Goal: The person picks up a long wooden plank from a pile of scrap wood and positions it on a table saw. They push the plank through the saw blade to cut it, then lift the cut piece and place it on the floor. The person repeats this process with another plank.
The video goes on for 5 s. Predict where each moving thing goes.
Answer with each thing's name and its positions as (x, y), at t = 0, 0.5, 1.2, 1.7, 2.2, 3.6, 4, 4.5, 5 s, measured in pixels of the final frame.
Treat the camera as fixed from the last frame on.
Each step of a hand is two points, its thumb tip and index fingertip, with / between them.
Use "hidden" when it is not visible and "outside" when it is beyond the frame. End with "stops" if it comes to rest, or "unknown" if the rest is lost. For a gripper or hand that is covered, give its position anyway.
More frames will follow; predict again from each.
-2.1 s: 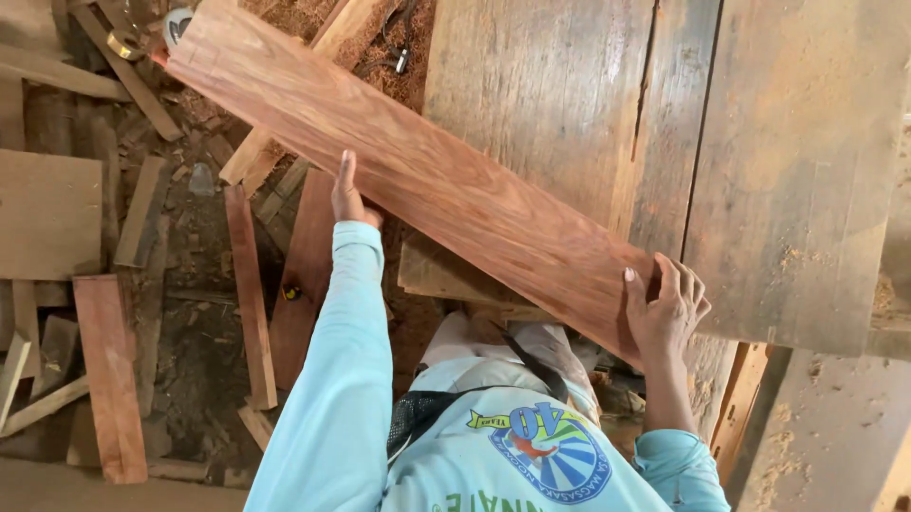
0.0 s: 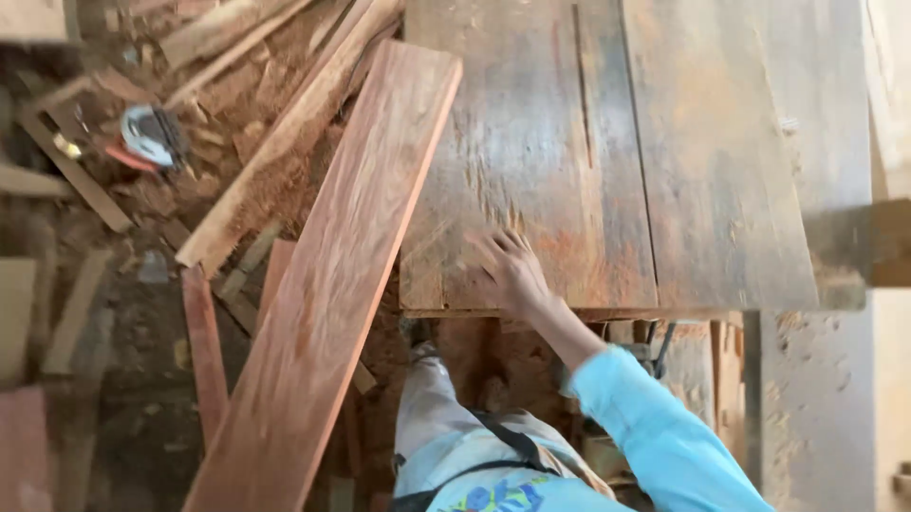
long reddish wooden plank: hidden (315, 283) (391, 248) (435, 180) (460, 145) (470, 121) (468, 120) (471, 114) (468, 105)
right hand: (463, 263)/(466, 233) (312, 199)/(335, 182) (607, 202)/(661, 179) (672, 186)/(710, 178) (662, 157)/(700, 134) (638, 126)/(675, 112) (640, 127)/(676, 112) (637, 113)/(673, 95) (638, 104)/(672, 87)

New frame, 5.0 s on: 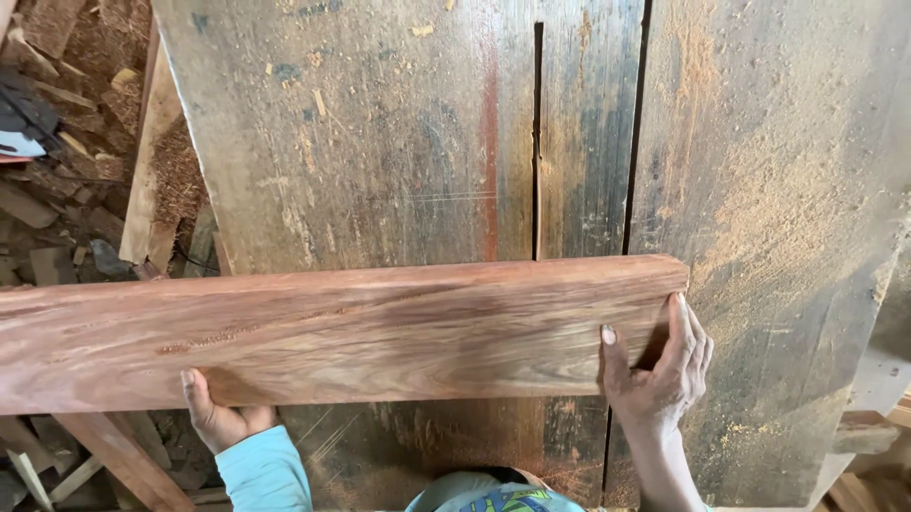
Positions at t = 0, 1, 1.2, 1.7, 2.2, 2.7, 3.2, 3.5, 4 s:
long reddish wooden plank: (325, 337) (313, 310) (311, 301) (307, 274) (304, 261) (292, 208) (260, 90) (244, 68) (305, 347)
left hand: (185, 377)/(191, 349) (171, 345)/(184, 316) (171, 335)/(179, 306) (159, 306)/(163, 278) (154, 296)/(162, 269) (135, 246)/(147, 220) (99, 143)/(114, 129) (82, 120)/(104, 96) (170, 345)/(180, 307)
right hand: (610, 331)/(680, 300) (610, 295)/(688, 259) (611, 282)/(691, 246) (613, 254)/(697, 217) (614, 234)/(700, 194) (616, 169)/(708, 125) (617, 38)/outside (632, 17)/outside (622, 373)/(710, 349)

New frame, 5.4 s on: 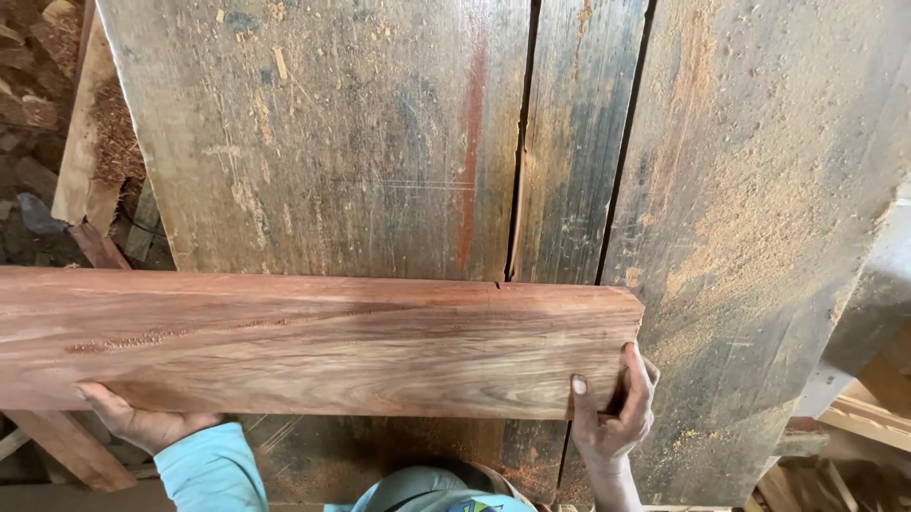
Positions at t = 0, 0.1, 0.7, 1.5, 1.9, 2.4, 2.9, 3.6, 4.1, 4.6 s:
long reddish wooden plank: (268, 344) (268, 342) (264, 344) (259, 340) (255, 342) (250, 333) (247, 325) (245, 308) (242, 289) (237, 270)
left hand: (125, 377)/(138, 339) (118, 378)/(131, 340) (122, 376)/(136, 342) (115, 372)/(130, 336) (116, 365)/(128, 332) (115, 352)/(126, 318) (107, 343)/(122, 307) (101, 326)/(118, 294) (95, 307)/(112, 276) (83, 286)/(100, 254)
right hand: (579, 378)/(633, 348) (579, 376)/(633, 347) (580, 376)/(629, 348) (577, 366)/(628, 342) (577, 360)/(630, 335) (579, 348)/(633, 320) (580, 337)/(637, 307) (585, 317)/(642, 286) (587, 301)/(647, 270) (590, 282)/(651, 252)

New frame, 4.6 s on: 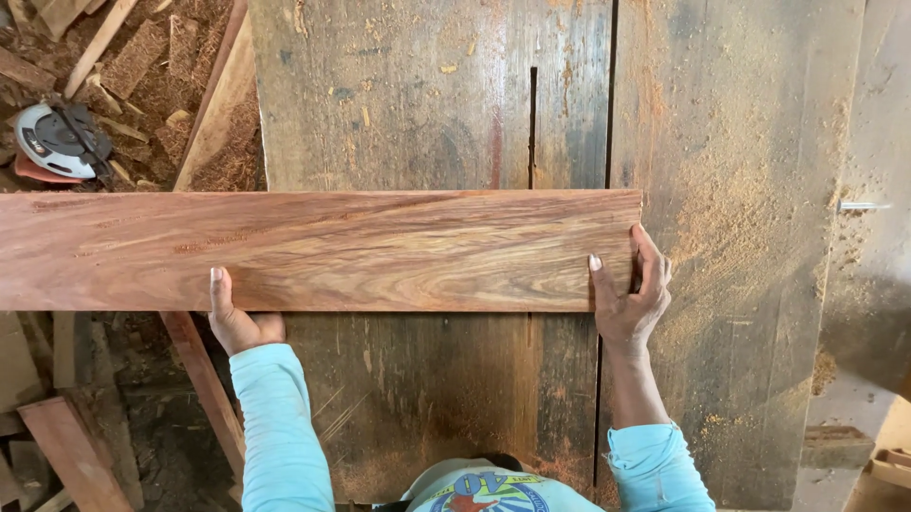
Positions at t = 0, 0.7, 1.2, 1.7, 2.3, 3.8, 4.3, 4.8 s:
long reddish wooden plank: (327, 252) (328, 239) (324, 212) (321, 173) (303, 85) (321, 326) (323, 319) (321, 316)
left hand: (216, 270)/(222, 256) (213, 262)/(221, 247) (209, 236)/(217, 224) (204, 201)/(208, 190) (191, 123)/(201, 114) (218, 363)/(226, 340) (215, 356)/(222, 331) (214, 352)/(218, 331)
right hand: (593, 257)/(638, 231) (594, 240)/(640, 212) (596, 213)/(642, 186) (600, 171)/(642, 141) (601, 40)/(635, 10) (592, 355)/(625, 338) (586, 345)/(619, 326) (586, 339)/(619, 321)

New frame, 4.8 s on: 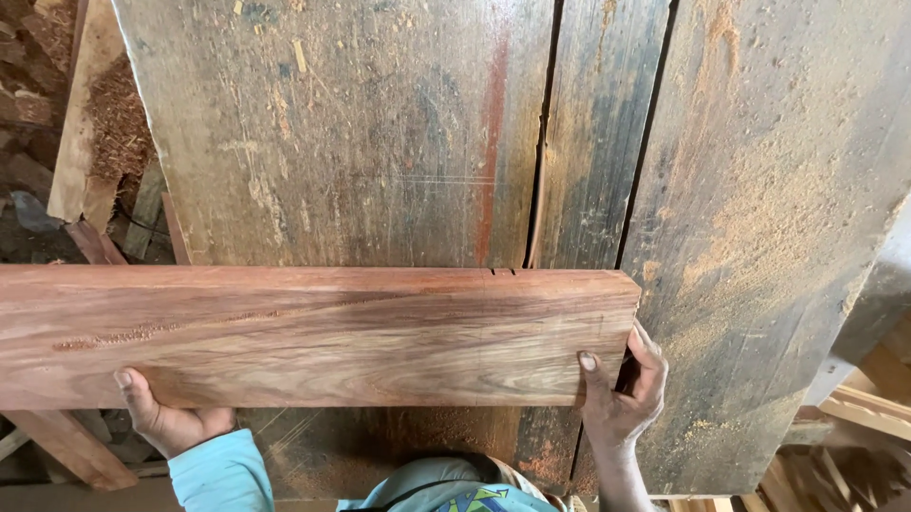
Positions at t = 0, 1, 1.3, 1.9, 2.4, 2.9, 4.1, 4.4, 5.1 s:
long reddish wooden plank: (262, 337) (256, 320) (254, 315) (248, 298) (244, 286) (243, 263) (235, 217) (231, 196) (209, 107)
left hand: (122, 380)/(131, 338) (113, 357)/(125, 314) (109, 352)/(124, 309) (99, 332)/(115, 291) (93, 319)/(109, 283) (84, 299)/(104, 262) (63, 252)/(86, 215) (54, 232)/(78, 194) (21, 152)/(40, 127)
right hand: (588, 362)/(628, 342) (593, 337)/(634, 315) (594, 330)/(634, 308) (596, 311)/(638, 288) (601, 297)/(642, 273) (606, 278)/(648, 255) (615, 225)/(658, 202) (621, 202)/(664, 180) (633, 105)/(674, 92)

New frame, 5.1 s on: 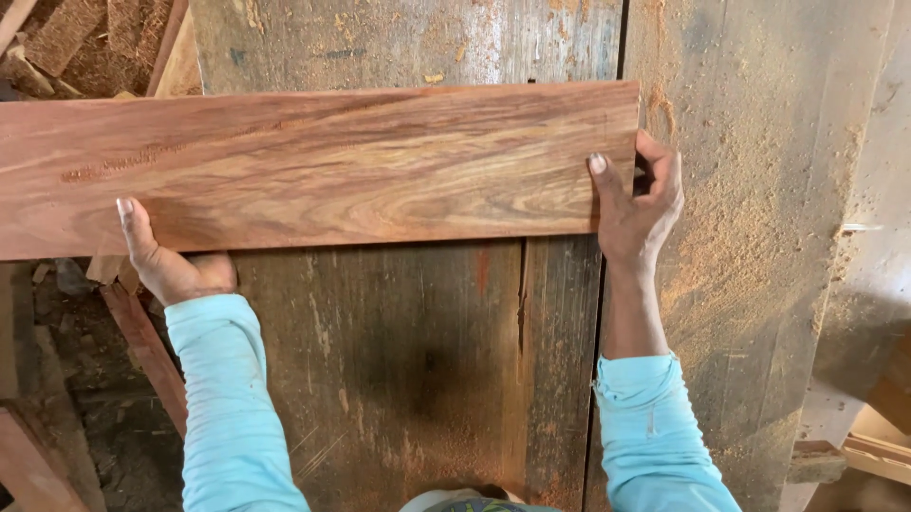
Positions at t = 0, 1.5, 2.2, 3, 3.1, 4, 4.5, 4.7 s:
long reddish wooden plank: (268, 171) (273, 363) (273, 351) (275, 355) (275, 353) (274, 341) (272, 331) (272, 326)
left hand: (120, 209)/(129, 193) (157, 406)/(169, 372) (158, 444)/(157, 404) (162, 397)/(162, 362) (162, 398)/(164, 362) (161, 381)/(163, 354) (155, 371)/(162, 336) (155, 366)/(162, 332)
right hand: (594, 159)/(627, 148) (583, 382)/(604, 365) (578, 379)/(600, 362) (583, 379)/(602, 364) (583, 378)/(602, 362) (584, 361)/(600, 345) (586, 349)/(602, 336) (585, 342)/(603, 328)

